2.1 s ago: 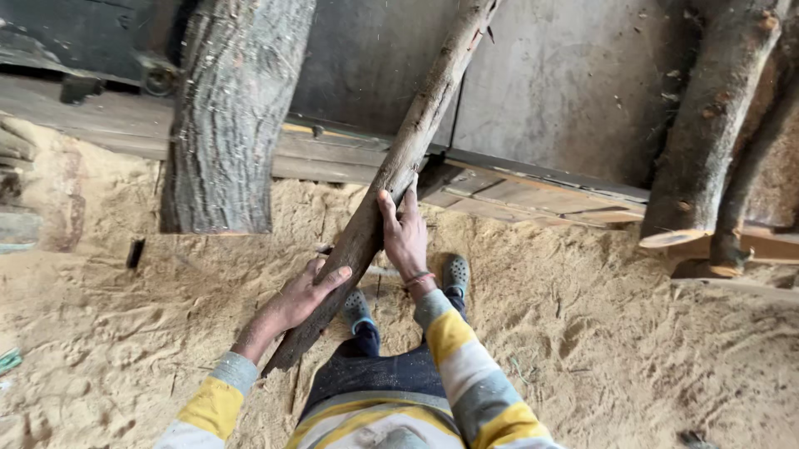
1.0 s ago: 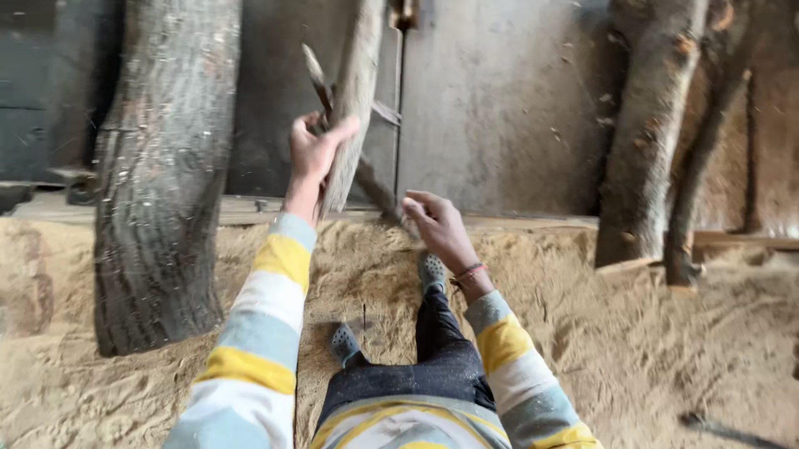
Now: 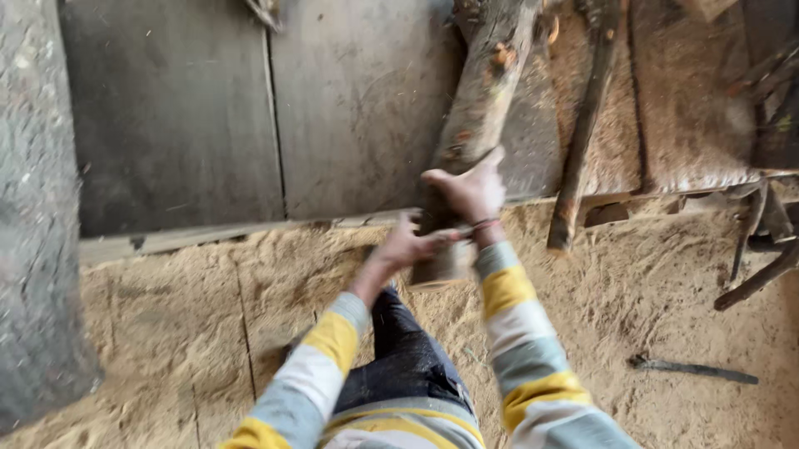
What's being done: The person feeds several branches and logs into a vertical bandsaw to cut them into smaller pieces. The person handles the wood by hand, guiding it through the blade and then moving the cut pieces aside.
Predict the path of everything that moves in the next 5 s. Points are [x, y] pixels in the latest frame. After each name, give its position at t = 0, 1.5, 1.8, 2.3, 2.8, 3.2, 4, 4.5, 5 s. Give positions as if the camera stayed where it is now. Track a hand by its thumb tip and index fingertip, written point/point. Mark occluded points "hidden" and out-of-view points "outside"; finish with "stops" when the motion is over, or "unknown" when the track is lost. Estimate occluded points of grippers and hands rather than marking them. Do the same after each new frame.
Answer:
medium log with orange knots: [478, 118] [213, 128] [208, 82] [190, 45] [250, 74] [285, 51] [318, 18] hidden hidden
thin curved branch: [589, 112] [589, 112] [589, 112] [589, 112] [589, 112] [589, 112] [589, 112] [598, 104] [513, 101]
left hand: [453, 240]/[434, 220] [242, 270]/[174, 232] [242, 219]/[168, 186] [228, 129]/[140, 91] [349, 191]/[273, 143] [366, 159]/[296, 113] [350, 79]/[296, 53] [465, 166]/[449, 138] [473, 271]/[444, 231]
right hand: [431, 177]/[502, 150] [205, 181]/[273, 144] [199, 129]/[269, 98] [189, 75]/[224, 56] [295, 160]/[343, 111] [322, 123]/[366, 94] [319, 5]/outside [573, 162]/[620, 160] [453, 194]/[462, 191]

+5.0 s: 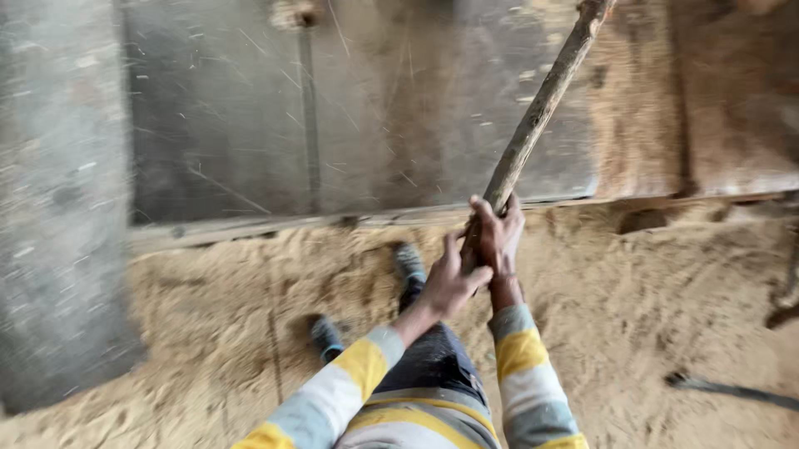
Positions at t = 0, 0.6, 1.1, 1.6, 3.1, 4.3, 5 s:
thin curved branch: [541, 112] [244, 135] [228, 101] [175, 50] hidden hidden hidden
forked log with thick peeled end: hidden hidden hidden hidden hidden [629, 61] [538, 50]
left hand: [491, 274]/[464, 234] [260, 273]/[229, 228] [243, 225]/[213, 183] [222, 116]/[184, 109] [586, 173]/[579, 137] [528, 181]/[532, 179] [475, 99]/[442, 76]
right hand: [475, 199]/[484, 196] [259, 217]/[287, 179] [233, 171]/[259, 132] [322, 147]/[320, 144] unknown

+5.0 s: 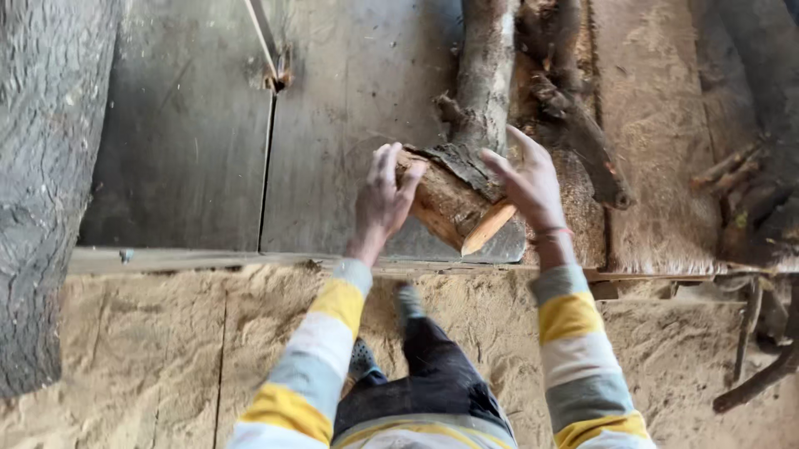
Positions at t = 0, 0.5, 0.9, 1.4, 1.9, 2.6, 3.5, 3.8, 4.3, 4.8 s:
forked log with thick peeled end: [481, 125] [471, 133] [446, 208] [369, 336] [309, 338] [361, 218] [351, 164] [343, 138] [298, 138] [252, 122]
left hand: [421, 165]/[395, 142] [398, 157]/[403, 153] [362, 248]/[365, 227] outside/[266, 417] outside/[245, 404] [326, 306]/[311, 281] [312, 227]/[303, 213] [307, 205]/[302, 199] [223, 178]/[198, 163] [197, 220]/[118, 167]
right hand: [483, 155]/[497, 135] [507, 167]/[475, 165] [477, 263]/[445, 254] outside [369, 410]/[351, 396] [442, 254]/[424, 252] [435, 194]/[409, 210] [439, 178]/[410, 184] [344, 210]/[354, 206] [223, 203]/[249, 187]

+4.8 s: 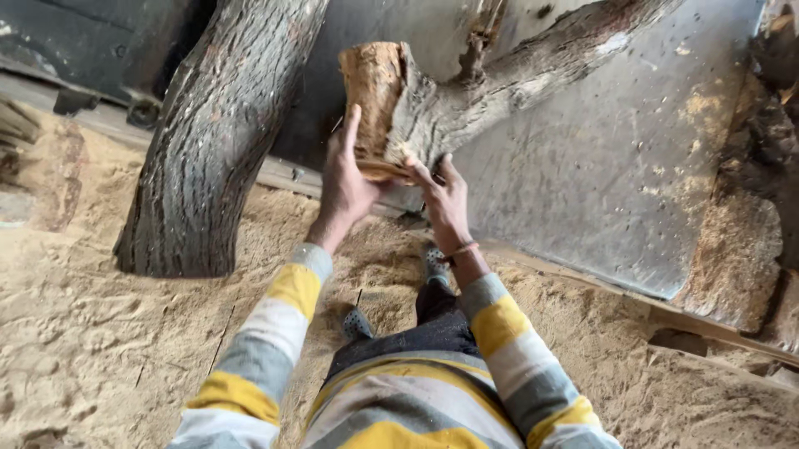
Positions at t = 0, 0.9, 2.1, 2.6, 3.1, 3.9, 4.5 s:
forked log with thick peeled end: [481, 100] [444, 33] hidden hidden hidden hidden hidden
gnarled branch with many stubs: [774, 131] [774, 131] hidden outside [754, 216] [481, 101] [452, 56]
left hand: [396, 177]/[351, 107] [409, 85]/[375, 13] [575, 230]/[562, 199] [608, 292]/[604, 240] [609, 322]/[589, 252] [393, 183]/[377, 172] [418, 122]/[386, 113]
right hand: [417, 167]/[432, 156] [437, 101]/[448, 102] [588, 234]/[593, 226] [784, 294]/outside [687, 295]/[687, 296] [393, 152]/[457, 146] [432, 131]/[466, 106]

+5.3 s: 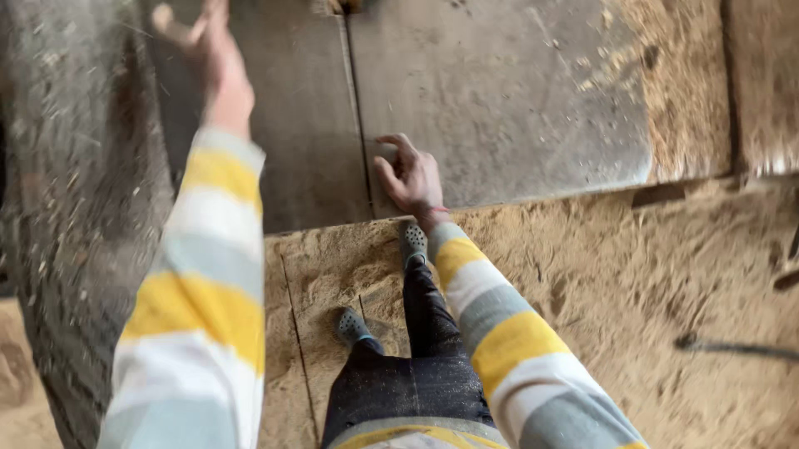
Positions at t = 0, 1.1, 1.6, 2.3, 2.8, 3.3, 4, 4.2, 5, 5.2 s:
long dark log with knobby flared end: hidden outside outside outside outside [728, 73] [595, 170] [630, 180] [482, 402] [452, 421]
left hand: [223, 14]/[182, 9] outside/[777, 158] [711, 156]/[676, 142] [699, 149]/[622, 129] [686, 138]/[656, 146] [631, 134]/[551, 138] [494, 313]/[493, 298] [541, 305]/[526, 299] outside outside
right hand: [380, 160]/[382, 143] outside outside [777, 149]/[735, 137] [779, 149]/[736, 135] [687, 167]/[637, 146] [591, 294]/[560, 278] [631, 264]/[589, 252] outside outside

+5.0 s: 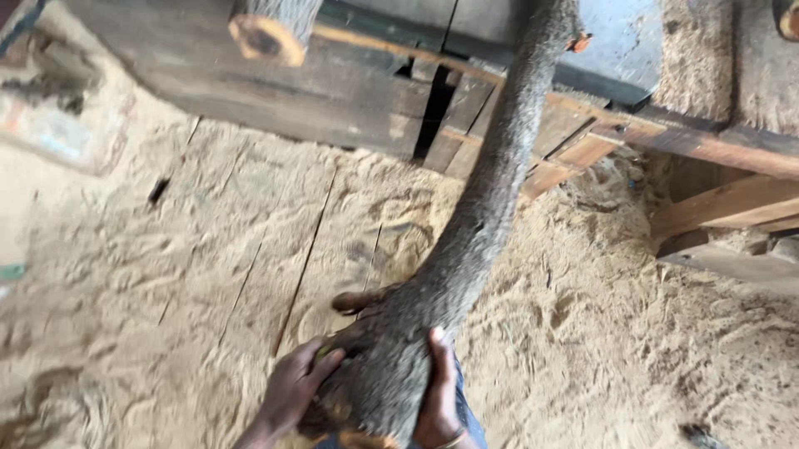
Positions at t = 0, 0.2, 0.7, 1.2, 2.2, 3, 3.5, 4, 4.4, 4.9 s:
long dark log with knobby flared end: [481, 224] [448, 242] [462, 214] [529, 156] [574, 56] [476, 177] [525, 60] outside outside outside
left hand: [335, 357]/[334, 347] [304, 415]/[304, 396] [403, 346]/[395, 338] [498, 296]/[490, 291] [534, 174]/[504, 167] [430, 343]/[407, 320] [528, 172]/[494, 172] [545, 118]/[502, 130] [552, 63]/[519, 82] [524, 26]/[490, 38]
right hand: [437, 332]/[393, 329] [402, 388]/[408, 363] [483, 292]/[456, 289] [568, 237]/[537, 242] [608, 118]/[564, 128] [505, 278]/[471, 275] [571, 130]/[537, 146] [588, 86]/[559, 103] [598, 63]/[576, 78] [572, 31]/[544, 55]

